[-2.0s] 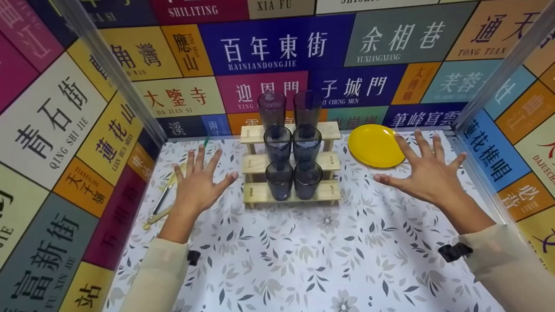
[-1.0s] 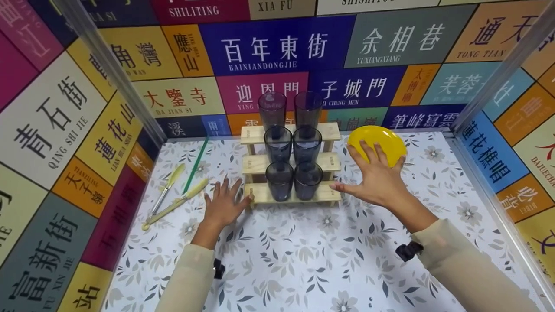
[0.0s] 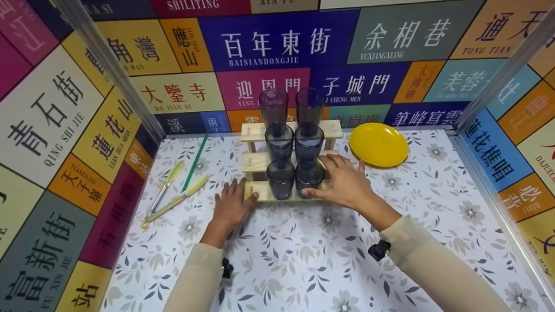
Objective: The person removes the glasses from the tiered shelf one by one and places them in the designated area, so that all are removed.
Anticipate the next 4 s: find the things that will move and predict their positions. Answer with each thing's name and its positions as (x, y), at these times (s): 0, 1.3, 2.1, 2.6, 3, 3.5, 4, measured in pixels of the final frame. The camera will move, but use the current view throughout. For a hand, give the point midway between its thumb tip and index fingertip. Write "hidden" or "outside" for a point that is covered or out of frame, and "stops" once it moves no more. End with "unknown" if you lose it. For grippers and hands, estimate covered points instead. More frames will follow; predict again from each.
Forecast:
smoky blue glass: (309, 178) (307, 177) (308, 178) (310, 180) (320, 179) (341, 177) (361, 174)
right hand: (317, 169) (310, 170) (309, 169) (308, 171) (319, 170) (340, 168) (362, 164)

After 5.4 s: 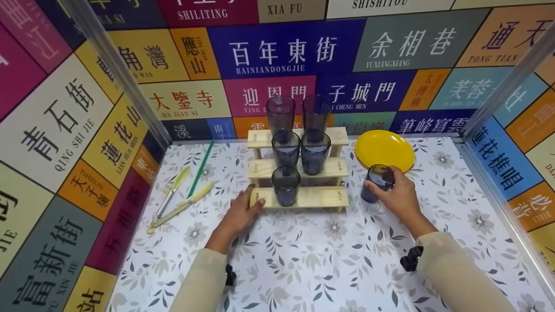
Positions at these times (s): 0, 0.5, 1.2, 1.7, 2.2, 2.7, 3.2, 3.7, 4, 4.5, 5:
right hand: (381, 171) (381, 171) (382, 170) (384, 167) (376, 162) (353, 166) (334, 176) (312, 185) (302, 185) (295, 180) (290, 178)

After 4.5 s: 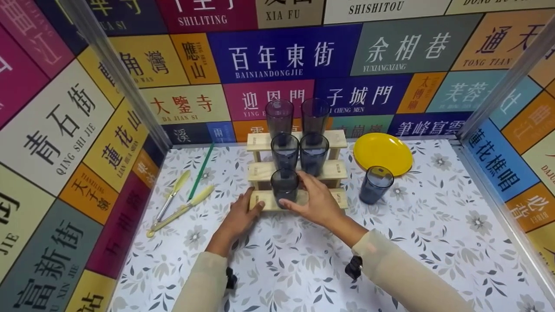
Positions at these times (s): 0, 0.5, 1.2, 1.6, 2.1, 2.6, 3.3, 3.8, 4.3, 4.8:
smoky blue glass: (284, 188) (285, 187) (284, 186) (288, 188) (296, 186) (311, 187) (340, 186) (366, 190) (395, 195) (411, 192)
right hand: (294, 182) (290, 180) (285, 179) (288, 179) (298, 177) (311, 178) (340, 177) (365, 182) (396, 184) (414, 181)

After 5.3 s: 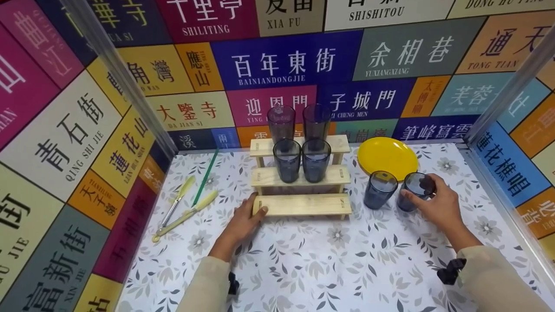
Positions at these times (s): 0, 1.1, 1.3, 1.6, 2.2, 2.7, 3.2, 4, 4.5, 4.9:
right hand: (419, 178) (410, 178) (410, 179) (410, 178) (409, 177) (414, 172) (398, 161) (337, 153) (318, 152) (316, 149)

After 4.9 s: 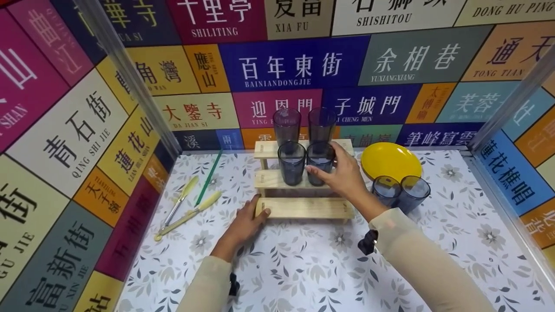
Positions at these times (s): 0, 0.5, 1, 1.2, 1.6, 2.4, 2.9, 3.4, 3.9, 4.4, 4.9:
smoky blue glass: (320, 163) (321, 163) (328, 163) (332, 163) (341, 165) (357, 173) (366, 182) (376, 192) (384, 202) (389, 213) (391, 218)
right hand: (320, 153) (321, 152) (329, 150) (333, 150) (343, 153) (359, 160) (368, 172) (378, 182) (385, 193) (392, 204) (393, 210)

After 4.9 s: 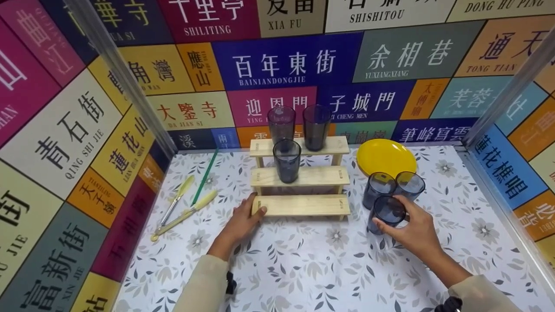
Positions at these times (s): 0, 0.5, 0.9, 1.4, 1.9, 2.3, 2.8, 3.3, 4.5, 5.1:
right hand: (388, 206) (388, 207) (389, 205) (388, 204) (386, 204) (387, 203) (391, 198) (382, 185) (312, 159) (296, 153)

